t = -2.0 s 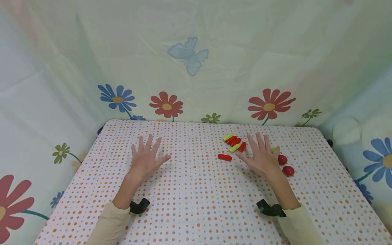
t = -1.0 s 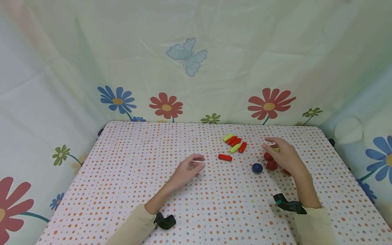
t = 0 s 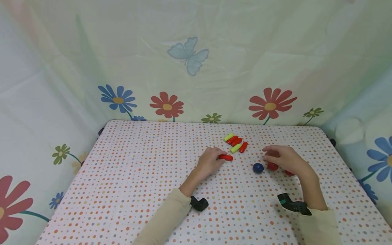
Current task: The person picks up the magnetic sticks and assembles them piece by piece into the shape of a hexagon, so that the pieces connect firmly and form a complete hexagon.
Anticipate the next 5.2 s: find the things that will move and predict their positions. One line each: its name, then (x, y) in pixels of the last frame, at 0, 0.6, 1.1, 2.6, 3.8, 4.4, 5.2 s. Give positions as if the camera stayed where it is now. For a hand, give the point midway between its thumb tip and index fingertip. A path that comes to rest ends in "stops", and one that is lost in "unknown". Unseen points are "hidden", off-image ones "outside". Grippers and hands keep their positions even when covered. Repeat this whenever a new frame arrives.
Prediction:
red magnetic stick: (226, 157) (224, 155) (207, 148) (186, 148) (188, 150) (188, 150) (183, 155)
blue magnetic ball: (258, 168) (257, 169) (248, 166) (204, 148) (200, 150) (198, 151) (195, 152)
left hand: (235, 157) (232, 155) (215, 148) (194, 148) (196, 149) (197, 150) (200, 152)
right hand: (271, 155) (264, 169) (251, 167) (215, 146) (210, 149) (211, 148) (209, 152)

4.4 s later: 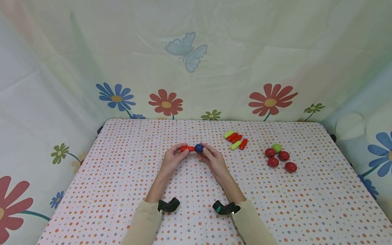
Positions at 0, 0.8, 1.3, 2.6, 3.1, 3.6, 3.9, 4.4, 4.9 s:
red magnetic stick: (187, 148) (183, 153) (183, 154) (181, 155) (171, 156) stops
blue magnetic ball: (198, 148) (195, 150) (194, 151) (188, 151) (179, 152) stops
red magnetic stick: (243, 144) (243, 144) (243, 144) hidden (244, 144) (249, 145) (252, 143) (249, 138) (234, 139)
left hand: (197, 148) (200, 150) (201, 151) (199, 150) (190, 152) stops
right hand: (211, 146) (209, 150) (207, 151) (239, 142) (251, 144) (257, 145) (261, 142) (259, 137) (242, 138)

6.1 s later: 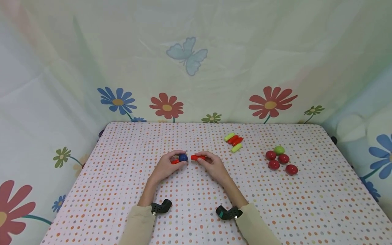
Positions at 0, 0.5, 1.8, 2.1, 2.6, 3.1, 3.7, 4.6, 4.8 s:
red magnetic stick: (175, 161) (175, 162) (176, 162) (174, 162) (171, 170) (168, 173) (166, 176) stops
blue magnetic ball: (183, 158) (183, 158) (183, 159) (180, 158) (176, 156) (173, 155) (171, 158) stops
red magnetic stick: (198, 158) (197, 158) (195, 159) (191, 154) (183, 150) (178, 150) (181, 152) (182, 154) (183, 155)
left hand: (194, 158) (195, 158) (196, 159) (194, 156) (188, 152) (185, 150) (191, 152) (192, 155) (193, 156)
right hand: (205, 157) (205, 157) (203, 157) (206, 154) (206, 154) (207, 155) (213, 152) (249, 144) (250, 144)

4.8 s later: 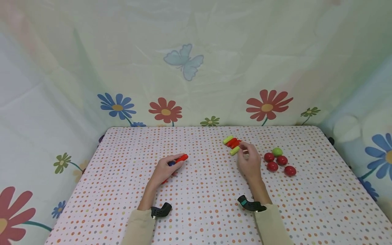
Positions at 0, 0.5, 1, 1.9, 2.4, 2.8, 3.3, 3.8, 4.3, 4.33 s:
red magnetic ball: (269, 157) (268, 156) (267, 156) (263, 155) (262, 149) (258, 147) (232, 147) (202, 159) (198, 163) (198, 162)
red magnetic ball: (282, 161) (282, 161) (282, 161) (288, 160) (291, 156) (288, 152) stops
right hand: (249, 146) (262, 146) (274, 150) (271, 155) (268, 148) (263, 145) (238, 147) (211, 157) (207, 161) (207, 161)

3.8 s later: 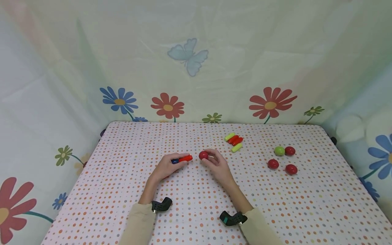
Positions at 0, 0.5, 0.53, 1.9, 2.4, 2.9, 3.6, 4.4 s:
red magnetic stick: (186, 159) (186, 160) (186, 160) (186, 160) (184, 157) (178, 154) (176, 157) (176, 160)
red magnetic ball: (203, 156) (199, 159) (199, 159) (197, 158) (194, 154) (187, 149) (183, 152) (181, 158)
left hand: (196, 158) (197, 161) (198, 161) (197, 160) (195, 158) (188, 154) (189, 152) (192, 158)
right hand: (212, 154) (208, 158) (208, 158) (209, 158) (210, 158) (212, 157) (214, 156) (238, 149)

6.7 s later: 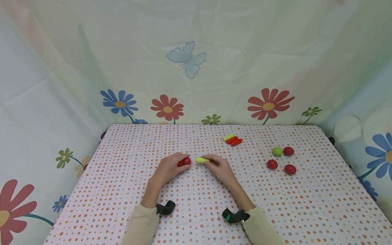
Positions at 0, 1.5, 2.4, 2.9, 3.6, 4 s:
yellow-green magnetic stick: (202, 160) (200, 161) (195, 158) stops
right hand: (212, 159) (211, 161) (213, 159) (213, 159) (215, 158) (226, 153)

